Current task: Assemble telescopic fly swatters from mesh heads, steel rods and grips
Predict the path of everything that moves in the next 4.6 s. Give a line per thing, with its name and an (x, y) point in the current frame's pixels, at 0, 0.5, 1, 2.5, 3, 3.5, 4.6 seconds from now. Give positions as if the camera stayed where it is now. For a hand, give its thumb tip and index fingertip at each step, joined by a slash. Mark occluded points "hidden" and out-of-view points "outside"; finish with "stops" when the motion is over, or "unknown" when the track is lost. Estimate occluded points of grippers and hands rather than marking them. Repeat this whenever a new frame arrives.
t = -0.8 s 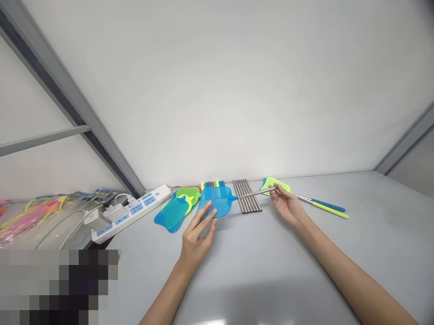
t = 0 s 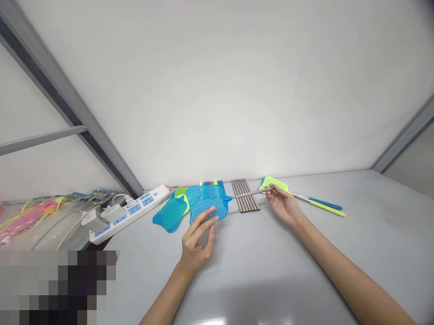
blue mesh swatter head: (207, 202) (204, 203) (193, 206) (210, 220) (210, 220) (210, 222) (214, 225)
telescopic steel rod: (251, 194) (246, 195) (241, 199) (251, 200) (250, 201) (250, 204) (251, 205)
left hand: (212, 230)/(220, 220) (208, 227)/(215, 218) (195, 217)/(170, 208) (210, 217)/(211, 209) (211, 218)/(213, 211) (213, 219)/(213, 214) (215, 221)/(218, 216)
right hand: (275, 187)/(273, 185) (271, 189)/(267, 188) (266, 193)/(261, 193) (272, 189)/(267, 189) (271, 190)/(265, 191) (269, 193)/(265, 195) (268, 194)/(264, 196)

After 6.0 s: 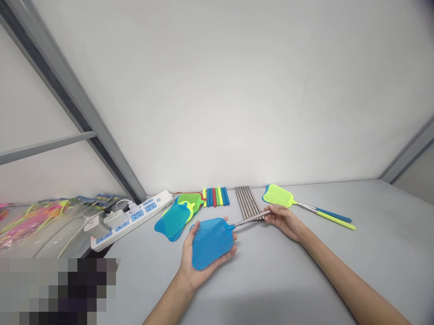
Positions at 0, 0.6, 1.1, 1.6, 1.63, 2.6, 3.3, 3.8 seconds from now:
blue mesh swatter head: (212, 242) (206, 241) (208, 245) (208, 247) (208, 247) (204, 242) (182, 252) (167, 271)
telescopic steel rod: (253, 218) (250, 229) (250, 230) (250, 231) (250, 231) (248, 229) (237, 237) (234, 244)
left hand: (202, 222)/(224, 219) (196, 219)/(225, 216) (201, 225)/(225, 218) (201, 228)/(224, 217) (201, 228)/(224, 217) (195, 220)/(223, 215) (207, 223)/(230, 218) (216, 229)/(237, 226)
right hand: (272, 207)/(267, 209) (268, 225)/(263, 229) (269, 226)/(265, 231) (268, 224)/(265, 230) (267, 224)/(265, 231) (265, 223)/(262, 229) (254, 228)/(245, 231) (252, 226)/(241, 221)

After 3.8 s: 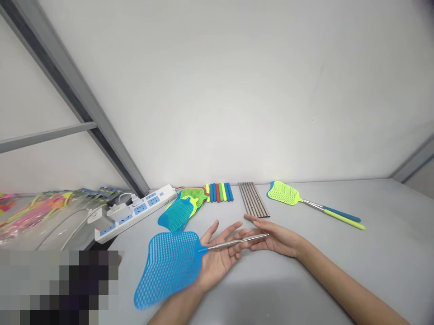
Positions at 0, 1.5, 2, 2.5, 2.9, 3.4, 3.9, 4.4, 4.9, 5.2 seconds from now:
blue mesh swatter head: (170, 266) (195, 305) (193, 304) (196, 304) (197, 302) (196, 300) (197, 302) (196, 300) (194, 302) (194, 304)
telescopic steel rod: (238, 241) (237, 251) (236, 250) (236, 251) (236, 250) (235, 248) (234, 247) (235, 247) (236, 251) (238, 252)
left hand: (220, 225)/(241, 222) (242, 248)/(248, 229) (243, 248)/(245, 226) (244, 247)/(246, 226) (243, 246)/(245, 226) (241, 244)/(246, 228) (240, 243)/(244, 227) (239, 245)/(245, 229) (243, 247)/(249, 232) (243, 250)/(248, 230)
right hand: (257, 223)/(246, 217) (259, 216)/(247, 225) (258, 217)/(250, 233) (258, 217)/(251, 232) (256, 222)/(251, 233) (256, 222)/(251, 232) (256, 222)/(247, 229) (255, 223)/(250, 232) (255, 224)/(251, 235) (254, 226)/(249, 238)

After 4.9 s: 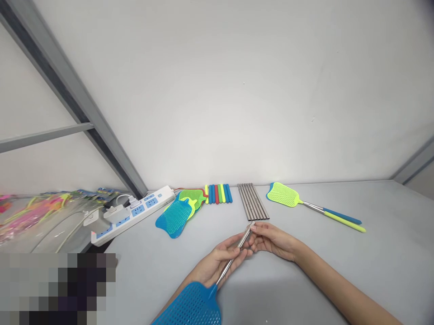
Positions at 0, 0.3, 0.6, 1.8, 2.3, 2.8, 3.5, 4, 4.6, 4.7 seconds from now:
blue mesh swatter head: (192, 307) (192, 309) (190, 309) (180, 218) (174, 217) (176, 217) (174, 219) (172, 223) (172, 215) (170, 217)
telescopic steel rod: (235, 254) (237, 256) (236, 256) (236, 222) (222, 242) (223, 259) (224, 254) (226, 253) (227, 248) (228, 249)
left hand: (242, 251)/(248, 234) (242, 253)/(247, 232) (242, 253)/(247, 233) (209, 222)/(217, 217) (194, 219)/(208, 217) (205, 219)/(219, 221) (204, 218)/(219, 218) (205, 220)/(221, 220) (232, 236)/(235, 256) (236, 240)/(235, 262)
right hand: (254, 227)/(250, 237) (253, 229)/(248, 240) (254, 229)/(249, 243) (261, 221)/(252, 221) (242, 254)/(238, 267) (236, 269)/(240, 283) (238, 264)/(242, 276) (241, 261)/(244, 272) (241, 254)/(241, 266) (241, 255)/(241, 268)

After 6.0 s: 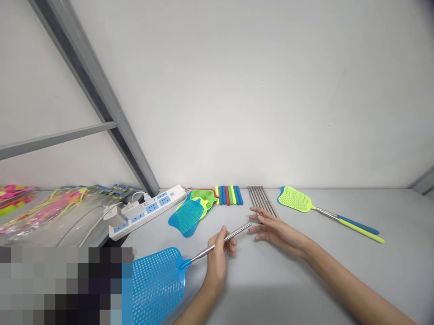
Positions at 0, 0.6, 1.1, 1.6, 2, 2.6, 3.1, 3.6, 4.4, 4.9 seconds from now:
blue mesh swatter head: (153, 285) (151, 285) (151, 285) (153, 282) (154, 283) (156, 281) (156, 276) (163, 272) (159, 273) (159, 272)
telescopic steel rod: (221, 242) (221, 241) (220, 241) (220, 241) (221, 240) (223, 242) (225, 242) (230, 243) stops
blue handle grip: (240, 195) (240, 195) (240, 192) (267, 189) (274, 228) (276, 238) (277, 251) (275, 226) (274, 234) (272, 229)
left hand: (225, 227)/(234, 243) (225, 227)/(233, 243) (226, 228)/(233, 243) (226, 228)/(234, 244) (227, 227)/(234, 243) (229, 229)/(236, 243) (233, 228)/(241, 245) (236, 230)/(245, 246) (233, 229)/(242, 245) (236, 230)/(246, 248)
right hand: (261, 217)/(252, 209) (244, 195)/(242, 189) (242, 193)/(240, 187) (267, 201)/(262, 188) (303, 204)/(286, 199) (283, 222)/(272, 220) (278, 231)/(269, 237) (287, 225)/(274, 229) (281, 232)/(272, 246) (282, 236)/(270, 244)

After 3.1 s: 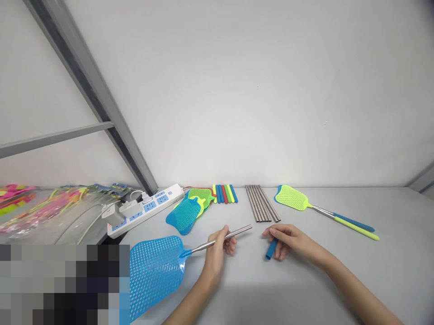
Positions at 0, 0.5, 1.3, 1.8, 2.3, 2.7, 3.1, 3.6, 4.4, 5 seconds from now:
blue mesh swatter head: (153, 272) (159, 268) (155, 269) (156, 268) (158, 262) (161, 260) (163, 260) (165, 261) (170, 253) (171, 252)
telescopic steel rod: (221, 239) (226, 240) (224, 240) (224, 241) (225, 240) (226, 242) (228, 242) (229, 243) stops
blue handle grip: (272, 248) (271, 224) (269, 231) (267, 226) (263, 229) (267, 234) (266, 235) (268, 234) (266, 240) (264, 242)
left hand: (229, 226)/(237, 243) (232, 227)/(241, 243) (229, 226)/(238, 242) (232, 227)/(241, 245) (233, 228)/(240, 244) (235, 229)/(245, 246) (236, 229)/(249, 239) (248, 237)/(252, 236) (251, 243)/(251, 241) (252, 245)/(246, 249)
right hand: (273, 228)/(265, 235) (281, 222)/(269, 226) (275, 229)/(267, 243) (276, 232)/(265, 241) (290, 216)/(278, 219) (283, 219)/(273, 221) (277, 226)/(268, 225) (277, 230)/(269, 226) (273, 232)/(266, 234) (272, 233)/(263, 237)

